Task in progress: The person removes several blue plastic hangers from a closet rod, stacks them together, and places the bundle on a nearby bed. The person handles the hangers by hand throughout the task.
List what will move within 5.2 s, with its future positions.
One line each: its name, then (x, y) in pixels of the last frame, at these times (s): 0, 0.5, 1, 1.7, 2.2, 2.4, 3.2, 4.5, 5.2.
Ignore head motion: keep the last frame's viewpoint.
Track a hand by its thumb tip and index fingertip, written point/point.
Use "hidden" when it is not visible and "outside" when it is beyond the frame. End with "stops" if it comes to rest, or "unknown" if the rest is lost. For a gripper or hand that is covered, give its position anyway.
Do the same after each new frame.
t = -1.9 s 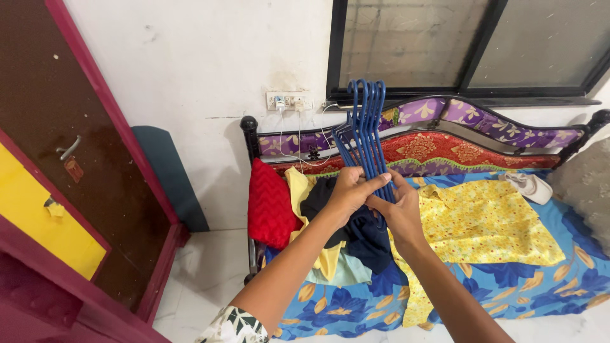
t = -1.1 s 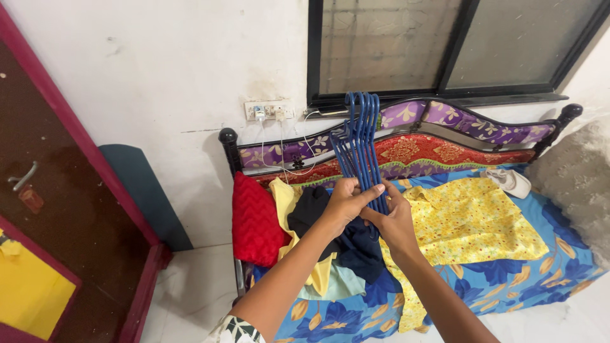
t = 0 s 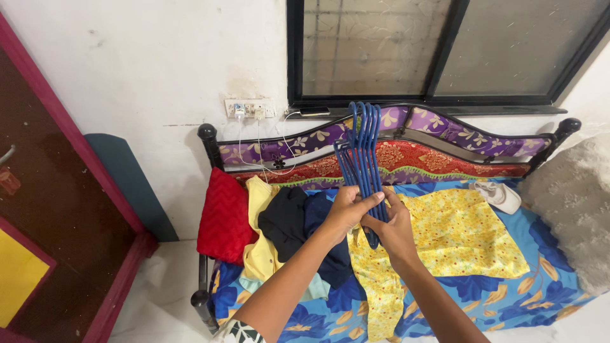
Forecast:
bundle of blue plastic hangers: (363, 170) (373, 172) (375, 173) (365, 164) (371, 168) (375, 168) (398, 165) (393, 179) (387, 186)
left hand: (380, 195)/(380, 196) (389, 196)/(389, 198) (390, 197)/(390, 200) (382, 191)/(383, 188) (385, 193)/(387, 189) (388, 191)/(391, 189) (412, 185)/(412, 186) (404, 197)/(405, 199) (399, 202)/(400, 205)
right hand: (361, 218)/(372, 189) (371, 218)/(379, 191) (373, 219)/(383, 191) (362, 207)/(376, 178) (365, 209)/(380, 181) (369, 208)/(384, 181) (396, 203)/(404, 175) (391, 215)/(397, 189) (384, 222)/(393, 195)

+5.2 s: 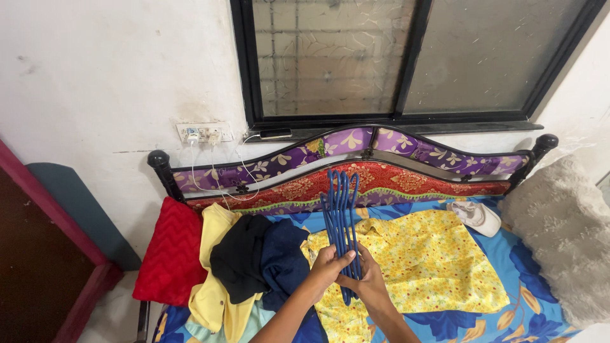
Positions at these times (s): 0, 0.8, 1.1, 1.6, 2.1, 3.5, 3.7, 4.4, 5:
bundle of blue plastic hangers: (341, 232) (348, 230) (353, 225) (380, 223) (415, 219) (446, 201) (448, 199) (480, 192) (503, 193)
left hand: (353, 253)/(356, 255) (360, 253)/(362, 255) (365, 247)/(367, 248) (393, 246)/(394, 246) (428, 243)/(428, 244) (458, 226)/(458, 228) (460, 222)/(459, 223) (493, 214)/(492, 215) (519, 214)/(518, 214)
right hand: (334, 279)/(349, 242) (339, 278)/(353, 243) (344, 271)/(360, 237) (374, 270)/(383, 237) (414, 268)/(420, 234) (444, 243)/(450, 214) (445, 238)/(450, 211) (488, 232)/(486, 204) (515, 233)/(510, 205)

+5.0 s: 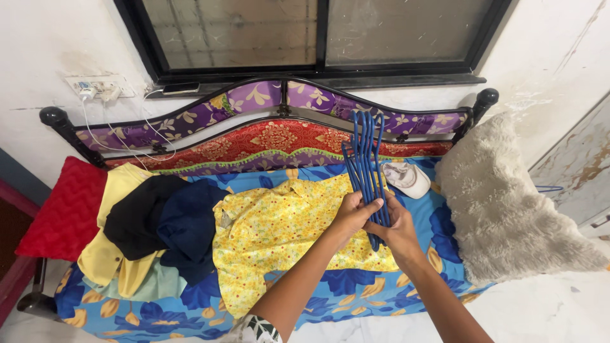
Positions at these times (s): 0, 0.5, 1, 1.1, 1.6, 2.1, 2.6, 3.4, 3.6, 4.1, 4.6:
bundle of blue plastic hangers: (366, 176) (368, 172) (367, 162) (366, 163) (368, 160) (375, 160) (378, 162) (379, 163) (383, 163) (389, 162) (388, 164)
left hand: (380, 201)/(382, 200) (383, 196)/(385, 196) (378, 186)/(380, 186) (377, 186)/(379, 186) (380, 180)/(382, 181) (390, 177)/(391, 176) (392, 177)/(393, 177) (387, 176)/(387, 172) (391, 177)/(391, 174) (394, 178)/(395, 175) (393, 182)/(394, 179)
right hand: (361, 225)/(369, 191) (363, 218)/(372, 186) (357, 205)/(367, 174) (356, 204)/(367, 174) (361, 199)/(371, 171) (375, 196)/(382, 166) (376, 196)/(385, 169) (372, 189)/(384, 169) (376, 189)/(388, 168) (380, 190)/(393, 168) (381, 193)/(391, 172)

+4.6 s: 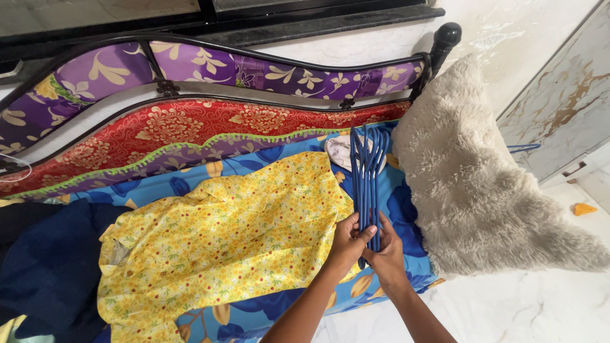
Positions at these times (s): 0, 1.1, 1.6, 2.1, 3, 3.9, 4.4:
bundle of blue plastic hangers: (367, 192) (360, 202) (351, 209) (353, 214) (374, 226) (366, 239) (366, 239)
left hand: (375, 228)/(376, 221) (367, 233)/(368, 226) (358, 234)/(357, 229) (357, 237)/(352, 230) (377, 267)/(378, 251) (356, 264)/(354, 249) (350, 264)/(348, 250)
right hand: (356, 247)/(372, 209) (350, 250)/(365, 219) (343, 251)/(358, 223) (345, 253)/(361, 226) (381, 254)/(394, 245) (381, 246)/(384, 247) (384, 242)/(382, 247)

